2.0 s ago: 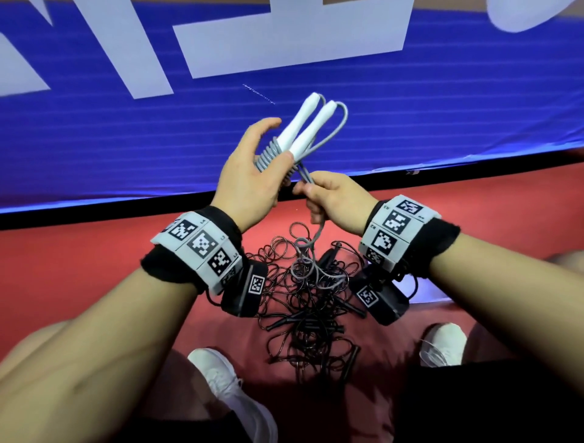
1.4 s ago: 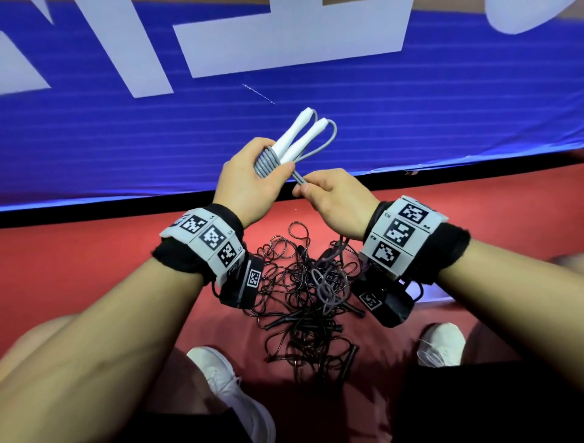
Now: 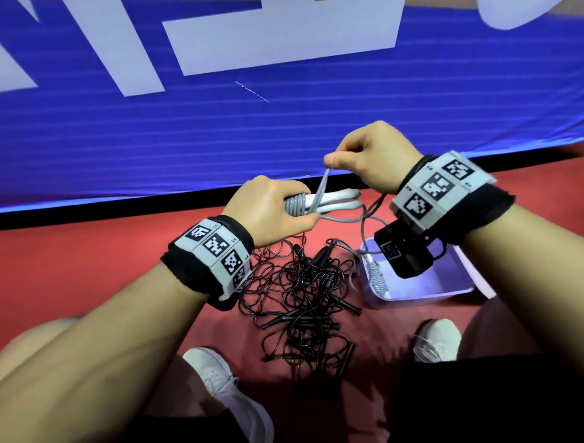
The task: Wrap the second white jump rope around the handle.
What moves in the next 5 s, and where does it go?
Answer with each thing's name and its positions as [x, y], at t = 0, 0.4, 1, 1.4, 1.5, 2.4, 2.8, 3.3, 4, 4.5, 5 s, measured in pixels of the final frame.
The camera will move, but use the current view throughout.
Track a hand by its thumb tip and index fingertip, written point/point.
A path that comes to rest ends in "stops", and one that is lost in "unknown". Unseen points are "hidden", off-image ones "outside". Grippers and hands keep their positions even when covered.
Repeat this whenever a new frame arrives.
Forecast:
white jump rope with gray cord: [303, 204] [297, 170] [274, 152] [274, 165] [274, 165] [296, 199] [307, 201] [285, 161] [270, 156] [272, 170] [295, 196]
left hand: [317, 213]/[309, 207] [312, 176]/[311, 141] [285, 149]/[283, 142] [289, 167]/[279, 156] [290, 167]/[279, 155] [317, 210]/[300, 195] [330, 204]/[321, 199] [297, 157]/[301, 146] [285, 149]/[287, 141] [286, 169]/[275, 159] [314, 203]/[302, 187]
right hand: [321, 156]/[332, 169] [323, 179]/[317, 183] [309, 189]/[295, 189] [299, 180]/[298, 194] [303, 180]/[302, 194] [316, 162]/[312, 177] [325, 158]/[334, 168] [305, 173]/[300, 193] [296, 182]/[297, 193] [307, 197]/[317, 209] [318, 167]/[320, 182]

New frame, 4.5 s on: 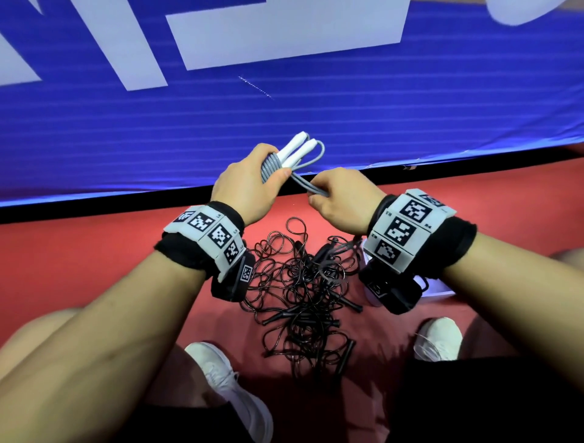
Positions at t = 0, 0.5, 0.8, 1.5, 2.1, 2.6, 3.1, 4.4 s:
white jump rope with gray cord: [275, 165] [297, 192] [306, 199] [287, 160] [240, 136] [265, 160] [283, 164] [278, 176]
left hand: [289, 165]/[277, 155] [316, 200]/[304, 183] [330, 207]/[310, 201] [305, 157]/[305, 153] [253, 123]/[256, 130] [281, 149]/[280, 152] [291, 141]/[300, 153] [289, 178]/[278, 165]
right hand: [309, 193]/[319, 205] [320, 163]/[322, 178] [319, 166]/[325, 177] [309, 162]/[302, 192] [327, 194]/[316, 178] [320, 176]/[327, 142] [299, 195]/[295, 181] [316, 176]/[331, 188]

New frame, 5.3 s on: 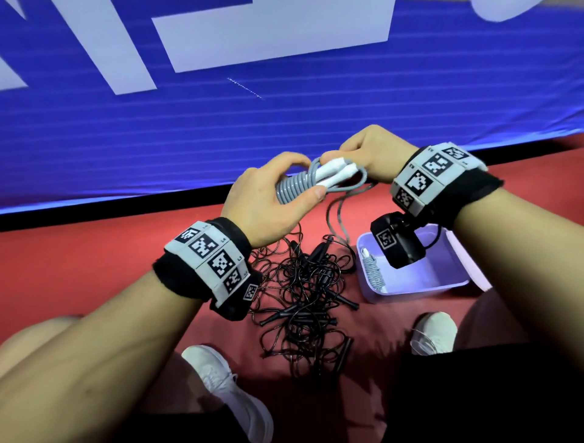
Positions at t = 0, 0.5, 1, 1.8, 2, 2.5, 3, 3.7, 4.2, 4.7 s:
white jump rope with gray cord: [297, 185] [232, 138] [221, 144] [279, 179] [273, 174] [260, 158] [260, 165] [288, 190] [299, 192] [282, 166]
left hand: [323, 186]/[315, 163] [243, 120]/[246, 127] [234, 128]/[235, 141] [291, 151]/[295, 173] [284, 145]/[288, 170] [278, 148]/[279, 157] [276, 162]/[275, 157] [299, 193]/[296, 177] [324, 196]/[306, 191] [305, 162]/[294, 129]
right hand: [321, 162]/[347, 173] [303, 208]/[296, 208] [308, 176]/[313, 201] [285, 200]/[280, 194] [282, 198]/[276, 198] [298, 176]/[290, 189] [295, 182]/[296, 197] [300, 170]/[308, 184] [304, 160]/[314, 174] [309, 163]/[316, 176]

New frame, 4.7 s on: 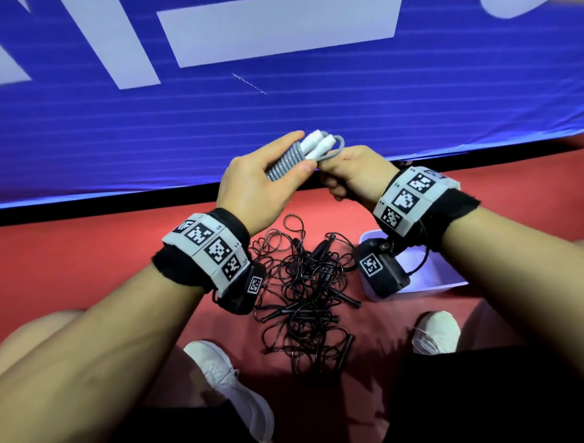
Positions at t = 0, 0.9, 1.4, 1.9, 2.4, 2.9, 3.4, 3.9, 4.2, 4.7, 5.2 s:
white jump rope with gray cord: [287, 162] [273, 155] [276, 155] [266, 161] [283, 181] [305, 192] [281, 156] [279, 157] [294, 160] [286, 164] [291, 178]
left hand: [312, 158]/[300, 125] [295, 147]/[288, 157] [297, 147]/[292, 157] [283, 157]/[273, 157] [298, 181]/[286, 175] [336, 199]/[314, 189] [303, 146]/[297, 130] [299, 152]/[285, 132] [295, 160]/[295, 136] [301, 155]/[294, 132] [311, 169]/[296, 142]
right hand: [315, 160]/[321, 172] [319, 165]/[311, 151] [315, 184]/[304, 183] [297, 181]/[306, 191] [311, 192]/[326, 199] [313, 151]/[325, 172] [305, 173]/[308, 182] [303, 176]/[313, 191] [314, 168]/[323, 183] [307, 165]/[299, 170] [311, 173]/[300, 176]

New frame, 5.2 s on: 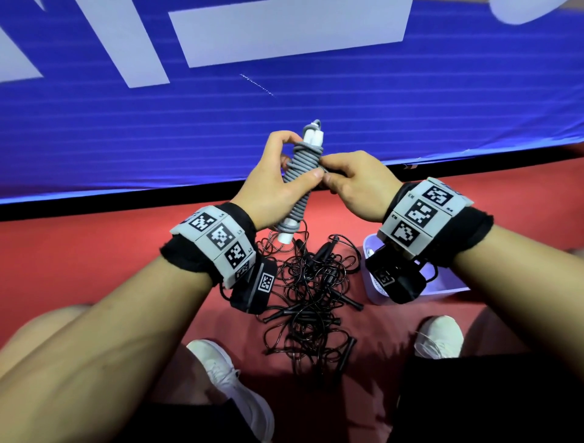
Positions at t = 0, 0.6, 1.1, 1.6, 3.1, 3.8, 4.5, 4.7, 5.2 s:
white jump rope with gray cord: [299, 179] [290, 169] [296, 176] [296, 165] [298, 177] [297, 175] [306, 176] stops
left hand: [319, 170]/[305, 143] [302, 156]/[292, 142] [308, 166]/[306, 146] [307, 163]/[300, 136] [313, 162]/[308, 148] [312, 168]/[309, 148] [316, 178]/[318, 163] [319, 181]/[320, 166] [323, 176]/[330, 161]
right hand: [319, 174]/[307, 177] [316, 172]/[305, 181] [323, 175]/[322, 191] [324, 169]/[322, 186] [321, 173]/[312, 176] [319, 167]/[312, 156] [317, 181]/[325, 171] [319, 185]/[328, 178] [323, 177]/[338, 171]

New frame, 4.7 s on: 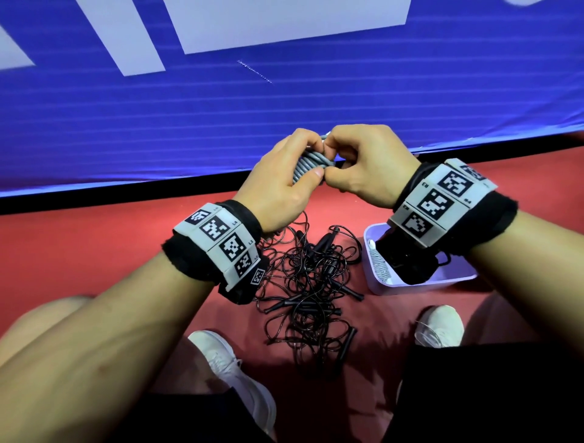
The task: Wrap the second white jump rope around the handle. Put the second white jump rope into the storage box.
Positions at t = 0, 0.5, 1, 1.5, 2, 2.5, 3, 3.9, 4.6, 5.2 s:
white jump rope with gray cord: [308, 166] [308, 167] [305, 175] [310, 175] [305, 175] [313, 184] [318, 176] [352, 177] [367, 167] [399, 217]
left hand: [319, 169]/[320, 153] [324, 163]/[330, 147] [327, 161]/[330, 138] [320, 154]/[326, 142] [315, 157]/[320, 148] [335, 159]/[334, 138] [329, 142]/[331, 128] [375, 147]/[382, 123] [375, 152]/[374, 115] [398, 211]/[382, 192]
right hand: [319, 173]/[328, 165] [323, 165]/[339, 158] [323, 163]/[335, 156] [324, 156]/[340, 153] [334, 140]/[326, 138] [336, 167]/[340, 169] [342, 157]/[344, 148] [378, 147]/[397, 154] [399, 154]/[415, 146] [403, 221]/[413, 211]

